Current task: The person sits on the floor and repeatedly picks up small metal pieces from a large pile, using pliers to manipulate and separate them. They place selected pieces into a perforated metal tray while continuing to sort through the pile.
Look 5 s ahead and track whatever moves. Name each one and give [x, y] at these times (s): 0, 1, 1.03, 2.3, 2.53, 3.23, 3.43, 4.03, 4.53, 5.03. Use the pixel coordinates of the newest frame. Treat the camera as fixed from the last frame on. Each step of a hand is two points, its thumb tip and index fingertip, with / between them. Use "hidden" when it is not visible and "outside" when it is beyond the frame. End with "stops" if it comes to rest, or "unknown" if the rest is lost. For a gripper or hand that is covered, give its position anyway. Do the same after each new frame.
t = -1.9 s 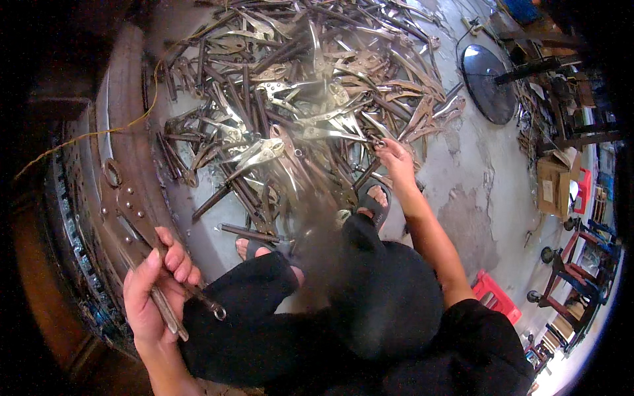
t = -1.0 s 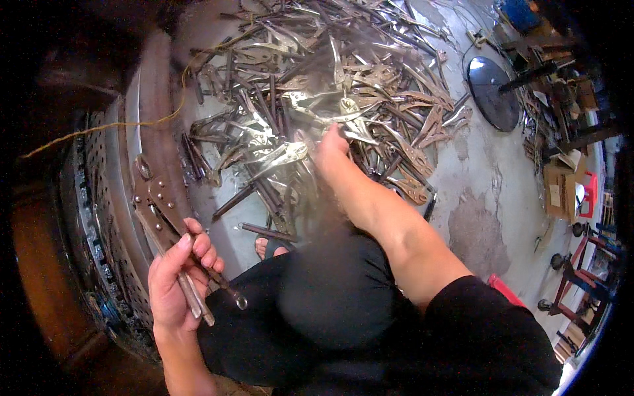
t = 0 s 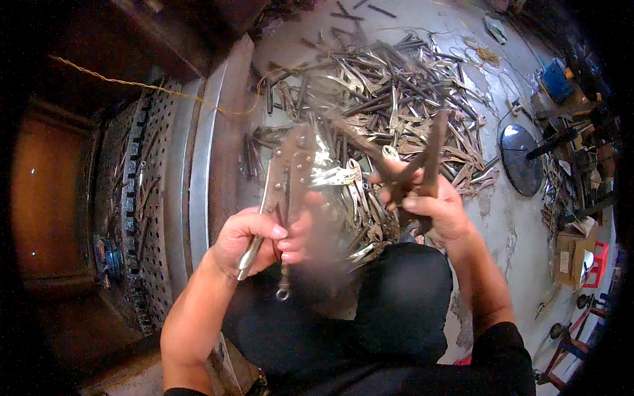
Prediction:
rusty locking pliers with ring screw: [285, 198] [317, 222] [314, 224] [332, 213] hidden hidden hidden hidden hidden hidden
dark rusty locking pliers: [411, 176] [408, 179] [404, 178] [377, 221] [370, 219] hidden hidden hidden hidden hidden
steel locking pliers with ring screw: hidden hidden hidden hidden hidden [323, 230] [305, 224] [323, 226] [317, 226] [320, 213]
tarnished locking pliers: hidden hidden hidden hidden hidden hidden hidden [420, 184] [398, 215] [381, 226]
left hand: [275, 230]/[320, 198] [322, 248]/[334, 204] [321, 250]/[331, 208] [344, 235]/[322, 218] [336, 229]/[317, 214] [329, 255]/[341, 232] [316, 255]/[330, 233] [330, 231]/[326, 229] [327, 231]/[322, 228] [332, 227]/[320, 209]
right hand: [408, 206]/[384, 163] [420, 203]/[396, 173] [415, 201]/[389, 171] [378, 237]/[382, 209] [373, 236]/[376, 206] [403, 172]/[387, 162] [401, 173]/[385, 164] [416, 177]/[413, 181] [400, 207]/[390, 199] [377, 222]/[369, 207]

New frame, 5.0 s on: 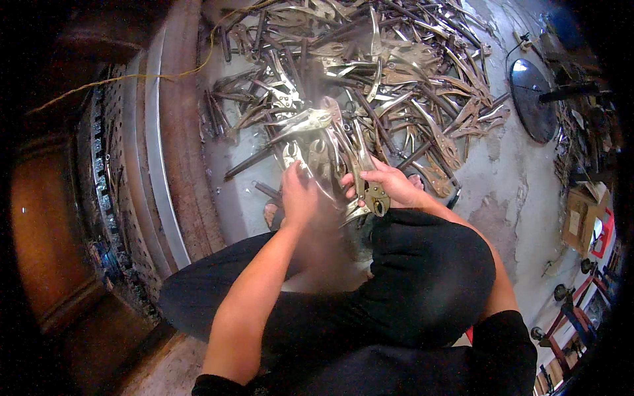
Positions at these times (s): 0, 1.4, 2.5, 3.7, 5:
rusty locking pliers with ring screw: hidden [251, 199] [273, 203] [268, 218] [292, 208]
brown locking pliers: hidden hidden [350, 162] [314, 173] [350, 175]
left hand: [311, 180]/[294, 162] [263, 218]/[269, 208] [283, 212]/[298, 196] [279, 243]/[280, 202] [295, 241]/[302, 217]
right hand: [361, 174]/[350, 155] [380, 177]/[378, 173] [351, 188]/[337, 167] [325, 196]/[317, 178] [331, 185]/[319, 187]

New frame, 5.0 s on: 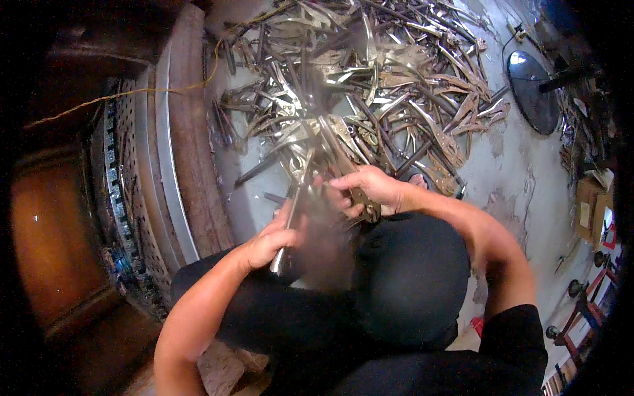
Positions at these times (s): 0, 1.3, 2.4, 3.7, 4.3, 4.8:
rusty locking pliers with ring screw: [295, 210] [259, 201] [206, 276] [269, 322] [269, 318] [267, 315]
brown locking pliers: [349, 176] [355, 147] hidden hidden hidden hidden
black pen-shaped tool with metal tip: hidden [460, 200] [513, 188] [315, 267] [315, 269] [310, 266]
left hand: [298, 240]/[305, 218] [241, 207]/[282, 202] [160, 291]/[262, 254] [269, 361]/[288, 256] [270, 345]/[300, 261] [266, 343]/[297, 259]
right hand: [330, 186]/[320, 189] [352, 170]/[355, 148] [521, 169]/[507, 167] [300, 307]/[289, 258] [298, 308]/[290, 259] [293, 304]/[285, 256]

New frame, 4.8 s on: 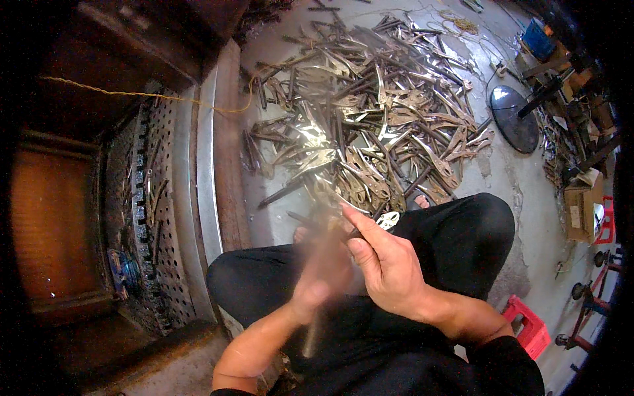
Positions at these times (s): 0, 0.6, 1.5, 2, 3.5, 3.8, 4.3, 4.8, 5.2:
black pen-shaped tool with metal tip: [354, 233] [350, 236] [348, 238] [348, 239] [346, 246] [343, 244] [348, 237] stops
left hand: [325, 286]/[342, 231] [326, 288]/[339, 224] [320, 285]/[341, 236] [317, 288]/[344, 234] [327, 293]/[340, 238] [328, 282]/[341, 245] [352, 258]/[344, 240] [356, 265]/[352, 244] [355, 262]/[347, 237]
right hand: [350, 246]/[346, 206] [347, 250]/[344, 208] [351, 244]/[343, 208] [351, 245]/[344, 208] [347, 250]/[341, 216] [345, 246]/[341, 215] [348, 242]/[341, 210] [353, 244]/[344, 212] [346, 244]/[337, 217]

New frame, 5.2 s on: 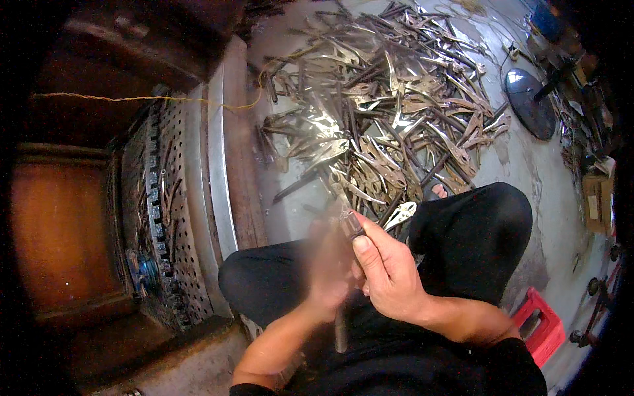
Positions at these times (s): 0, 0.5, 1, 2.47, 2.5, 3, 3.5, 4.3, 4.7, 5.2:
rusty locking pliers with ring screw: [337, 272] [332, 230] [350, 250] [353, 256] [353, 256] [355, 259] [352, 252] [354, 261] [354, 257] [351, 263]
black pen-shaped tool with metal tip: [358, 234] [415, 216] [368, 240] [365, 252] [366, 251] [367, 259] [366, 250] [364, 260] [367, 256] [367, 262]
left hand: [364, 259]/[357, 233] [353, 250]/[349, 225] [369, 260]/[365, 234] [372, 271]/[345, 224] [372, 272]/[346, 224] [371, 284]/[348, 230] [366, 274]/[340, 221] [359, 282]/[348, 224] [361, 275]/[332, 216] [371, 276]/[355, 246]
right hand: [355, 242]/[346, 212] [414, 201]/[392, 183] [368, 240]/[355, 216] [361, 257]/[352, 233] [362, 258]/[351, 232] [363, 267]/[350, 239] [360, 271]/[350, 240] [359, 265]/[346, 234] [360, 262]/[351, 234] [367, 270]/[353, 233]

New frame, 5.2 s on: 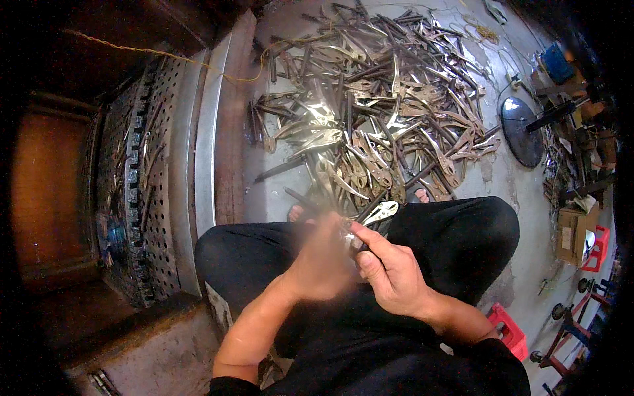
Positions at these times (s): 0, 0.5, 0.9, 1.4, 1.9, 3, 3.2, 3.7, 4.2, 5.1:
rusty locking pliers with ring screw: [342, 249] [339, 251] [339, 252] [336, 256] [314, 222] hidden hidden hidden hidden hidden
black pen-shaped tool with metal tip: [362, 248] [358, 250] [358, 251] [355, 254] [380, 223] [447, 204] [445, 210] [439, 207] [367, 212] [360, 221]
shiny steel locking pliers: hidden hidden hidden hidden hidden hidden [318, 183] [314, 184] [312, 238] [329, 252]
left hand: [359, 264]/[348, 232] [352, 264]/[353, 242] [353, 270]/[354, 251] [350, 270]/[351, 248] [332, 244]/[318, 201] [315, 177]/[313, 162] [337, 189]/[311, 182] [324, 185]/[308, 189] [308, 215]/[338, 211] [335, 241]/[355, 224]
right hand: [360, 257]/[350, 219] [357, 260]/[345, 225] [358, 256]/[344, 229] [355, 259]/[340, 232] [392, 219]/[369, 204] [463, 182]/[447, 168] [464, 190]/[447, 175] [458, 187]/[437, 174] [368, 213]/[360, 201] [358, 226]/[357, 200]

